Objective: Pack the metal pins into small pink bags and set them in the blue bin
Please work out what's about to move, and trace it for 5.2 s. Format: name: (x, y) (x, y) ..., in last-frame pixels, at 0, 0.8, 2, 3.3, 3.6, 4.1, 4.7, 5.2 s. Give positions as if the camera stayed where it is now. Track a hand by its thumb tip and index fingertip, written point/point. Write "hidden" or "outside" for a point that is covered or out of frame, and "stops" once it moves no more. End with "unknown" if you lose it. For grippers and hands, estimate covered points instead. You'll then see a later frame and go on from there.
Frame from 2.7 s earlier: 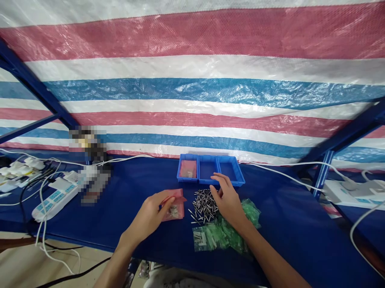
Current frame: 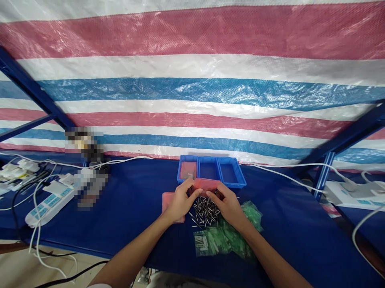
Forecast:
left hand: (202, 188)/(199, 192) (202, 188)/(200, 191) (204, 190)/(201, 190) (200, 188)/(199, 191) (200, 187)/(195, 194) (197, 187)/(203, 183) (195, 187)/(205, 183) (199, 189)/(205, 182)
right hand: (208, 191)/(206, 188) (209, 190)/(205, 186) (208, 191)/(207, 191) (215, 187)/(212, 188) (214, 186)/(214, 183) (217, 185)/(213, 184) (216, 184)/(217, 183) (215, 185)/(220, 176)

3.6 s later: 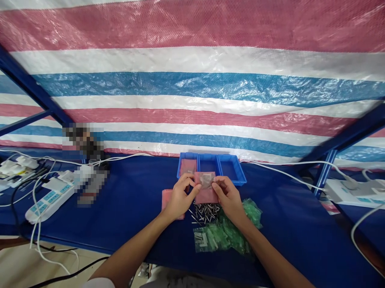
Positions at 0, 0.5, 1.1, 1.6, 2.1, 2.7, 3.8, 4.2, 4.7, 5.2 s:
small pink bag: (206, 188) (209, 180) (208, 182) (207, 182) (206, 182) (207, 181) (208, 181) (207, 183) (205, 184) (185, 169)
left hand: (199, 185)/(195, 191) (197, 185)/(203, 181) (195, 185)/(205, 180) (198, 186)/(205, 179) (198, 186)/(204, 180) (199, 184)/(200, 182) (200, 185)/(200, 186) (197, 187)/(202, 175) (199, 185)/(202, 184) (181, 170)/(183, 167)
right hand: (214, 183)/(214, 181) (217, 182)/(213, 182) (216, 182)/(217, 180) (215, 182)/(220, 174) (215, 183)/(212, 183) (211, 185)/(209, 184) (216, 182)/(214, 182) (215, 182)/(220, 184) (217, 180)/(213, 185) (218, 179)/(214, 184)

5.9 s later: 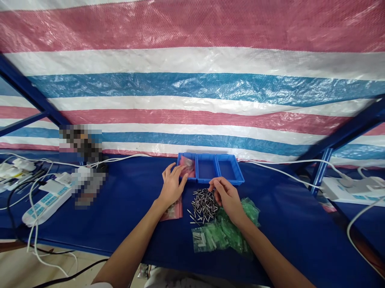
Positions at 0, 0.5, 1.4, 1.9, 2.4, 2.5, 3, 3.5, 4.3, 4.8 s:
left hand: (186, 175)/(187, 167) (187, 176)/(187, 167) (189, 177)/(188, 172) (189, 177)/(188, 173) (188, 176)/(186, 174) (188, 176)/(185, 174) (185, 175)/(183, 173) (184, 188)/(184, 182) (179, 215)/(182, 205) (176, 213)/(180, 209)

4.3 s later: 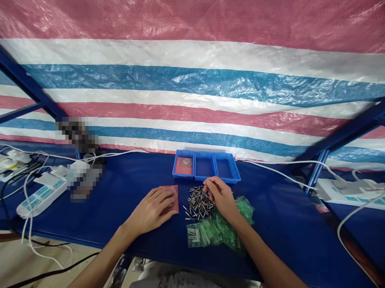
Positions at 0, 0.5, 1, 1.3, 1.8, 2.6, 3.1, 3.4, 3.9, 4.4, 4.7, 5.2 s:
small pink bag: (169, 199) (168, 198) (190, 194) (200, 183) (199, 187) (197, 188) (197, 186) (198, 193) (198, 189) (197, 185) stops
left hand: (174, 211)/(178, 201) (172, 209)/(176, 205) (185, 184)/(190, 184) (191, 177)/(192, 177) (198, 189)/(197, 187) (197, 187)/(199, 186) (196, 186)/(197, 187) (196, 186)/(194, 192) (196, 187)/(193, 194) (195, 186)/(192, 190) (196, 186)/(196, 187) (196, 185)/(195, 188)

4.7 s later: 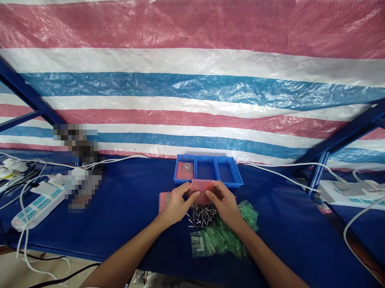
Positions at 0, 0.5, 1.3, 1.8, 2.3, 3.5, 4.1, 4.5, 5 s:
left hand: (199, 192)/(199, 193) (199, 191)/(198, 194) (197, 191)/(197, 188) (192, 193)/(202, 186) (196, 197)/(201, 189) (201, 196)/(202, 191) (193, 190)/(203, 186) (194, 189)/(199, 186) (194, 187)/(193, 193)
right hand: (207, 190)/(205, 189) (207, 191)/(206, 191) (207, 191)/(206, 192) (209, 189)/(210, 191) (210, 189)/(213, 182) (209, 193)/(206, 186) (214, 185)/(219, 179) (216, 186)/(211, 186) (211, 188)/(211, 184)

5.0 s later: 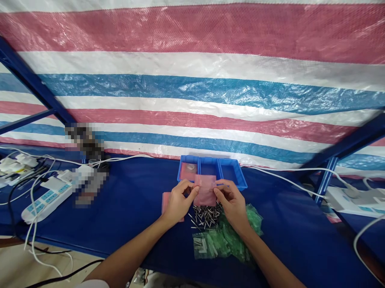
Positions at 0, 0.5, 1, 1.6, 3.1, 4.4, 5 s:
left hand: (198, 187)/(196, 194) (196, 185)/(197, 193) (197, 186)/(199, 195) (199, 190)/(202, 188) (197, 192)/(204, 185) (201, 195)/(202, 199) (196, 190)/(205, 187)

